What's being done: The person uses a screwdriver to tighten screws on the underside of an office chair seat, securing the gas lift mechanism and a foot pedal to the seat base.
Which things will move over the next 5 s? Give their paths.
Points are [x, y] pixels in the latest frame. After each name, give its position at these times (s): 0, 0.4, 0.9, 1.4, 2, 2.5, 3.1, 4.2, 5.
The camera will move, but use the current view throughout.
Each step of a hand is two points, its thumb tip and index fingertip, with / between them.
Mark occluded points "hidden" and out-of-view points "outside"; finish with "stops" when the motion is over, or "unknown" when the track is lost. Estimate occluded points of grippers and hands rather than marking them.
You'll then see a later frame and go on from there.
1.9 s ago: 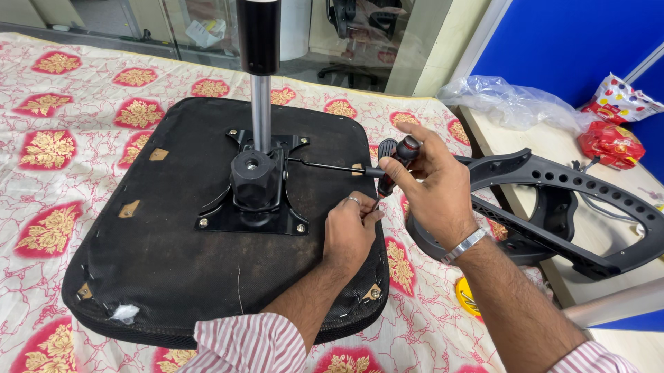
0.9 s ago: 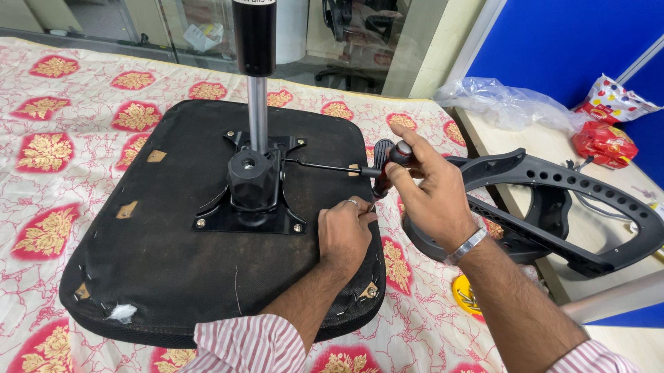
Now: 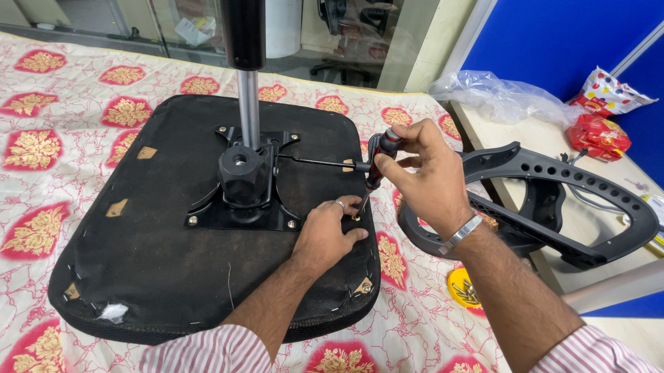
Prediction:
red and black screwdriver: [376, 174] [378, 174] [377, 175] [378, 173] [377, 173] [374, 176] [376, 177] [335, 223] [338, 226]
left hand: [364, 235]/[356, 202] [364, 233]/[358, 206] [364, 233]/[358, 206] [365, 233]/[359, 208] [365, 233]/[358, 208] [364, 233]/[358, 208] [364, 234]/[358, 207] [318, 234]/[310, 231] [322, 239]/[313, 228]
right hand: [381, 159]/[399, 139] [376, 155]/[406, 149] [383, 156]/[402, 141] [380, 152]/[402, 137] [381, 155]/[402, 138] [370, 158]/[401, 147] [374, 156]/[401, 149] [455, 251]/[458, 248] [461, 282]/[460, 276]

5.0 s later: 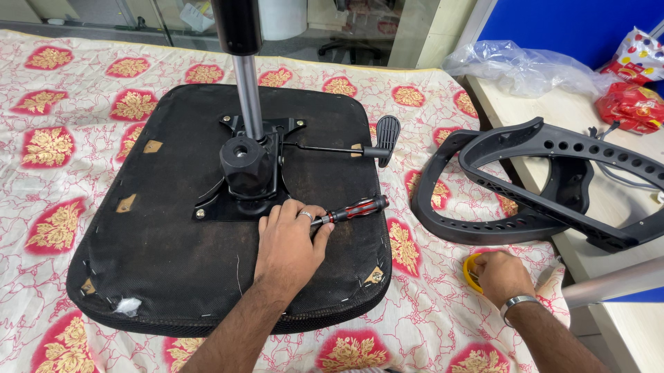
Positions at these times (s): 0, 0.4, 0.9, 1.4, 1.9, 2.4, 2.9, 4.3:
red and black screwdriver: [344, 213] [344, 214] [345, 214] [344, 216] [333, 214] [333, 214] [359, 207] [424, 79]
small silver screw: hidden hidden hidden [441, 213] [364, 225] [352, 228] [350, 157] [367, 147]
left hand: [329, 227]/[321, 216] [330, 227]/[320, 217] [328, 227]/[320, 216] [328, 224]/[321, 199] [354, 247]/[354, 215] [344, 245]/[351, 217] [354, 160]/[351, 151] [366, 149]/[364, 138]
right hand: [477, 266]/[476, 261] [477, 275]/[472, 270] [475, 276]/[475, 272] [446, 222]/[441, 223] [362, 232]/[354, 229] [356, 233]/[350, 232] [369, 223]/[372, 198] [429, 69]/[431, 72]

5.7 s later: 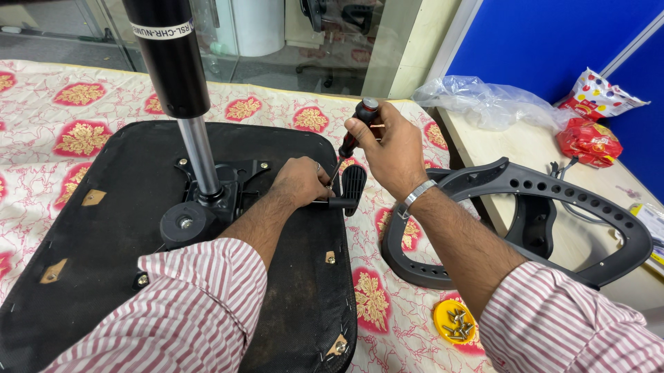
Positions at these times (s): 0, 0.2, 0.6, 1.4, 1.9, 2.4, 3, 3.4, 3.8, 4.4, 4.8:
red and black screwdriver: [351, 141] [347, 141] [342, 139] [346, 137] [345, 141] [343, 143] [334, 141] [339, 141] [337, 142] [342, 140] [344, 140]
left hand: [329, 199]/[325, 188] [327, 198]/[325, 184] [323, 193]/[326, 177] [304, 191]/[315, 188] [301, 193]/[321, 188] [301, 194]/[322, 191] [304, 195]/[322, 191] [305, 195]/[321, 190] [305, 195]/[321, 189] [309, 195]/[320, 183] [314, 195]/[323, 186]
right hand: [348, 123]/[361, 113] [345, 126]/[361, 96] [344, 123]/[354, 88] [345, 114]/[367, 99] [341, 134]/[362, 103] [339, 128]/[361, 106] [331, 124]/[347, 98] [335, 118]/[356, 100] [333, 131]/[356, 101] [341, 131]/[359, 93] [341, 131]/[364, 96]

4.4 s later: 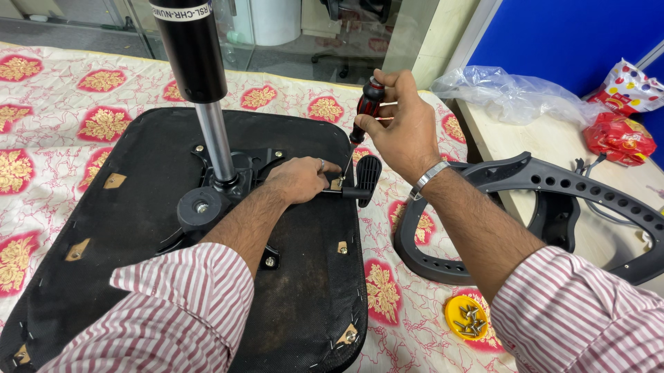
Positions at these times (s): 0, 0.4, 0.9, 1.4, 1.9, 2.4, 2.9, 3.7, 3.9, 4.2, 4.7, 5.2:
right hand: [360, 119]/[379, 79] [360, 119]/[385, 82] [360, 122]/[384, 83] [356, 123]/[378, 90] [351, 115]/[377, 100] [357, 110]/[378, 96] [354, 112]/[379, 96] [356, 115]/[382, 103] stops

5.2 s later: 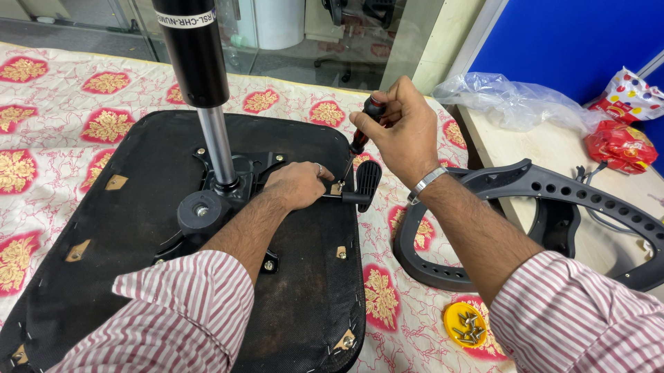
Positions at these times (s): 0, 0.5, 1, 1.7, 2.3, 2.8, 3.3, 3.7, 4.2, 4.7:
right hand: [360, 116]/[384, 108] [359, 115]/[380, 105] [357, 118]/[381, 103] [355, 118]/[379, 107] [354, 120]/[377, 109] [361, 116]/[386, 104] [357, 117]/[381, 107] [357, 117]/[376, 103] [344, 120]/[365, 105] [354, 120]/[368, 104]

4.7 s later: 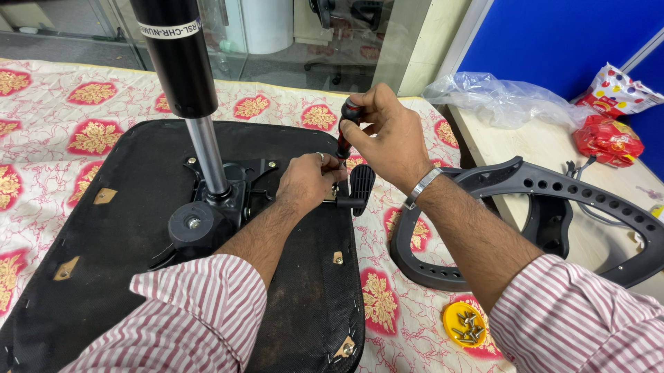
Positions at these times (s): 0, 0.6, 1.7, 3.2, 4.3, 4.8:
left hand: [344, 173]/[338, 172] [340, 186]/[337, 165] [331, 191]/[336, 180] stops
right hand: [345, 124]/[358, 108] [344, 122]/[364, 105] [348, 124]/[372, 111] [347, 125]/[373, 117] [351, 117]/[363, 108] [350, 128]/[361, 104]

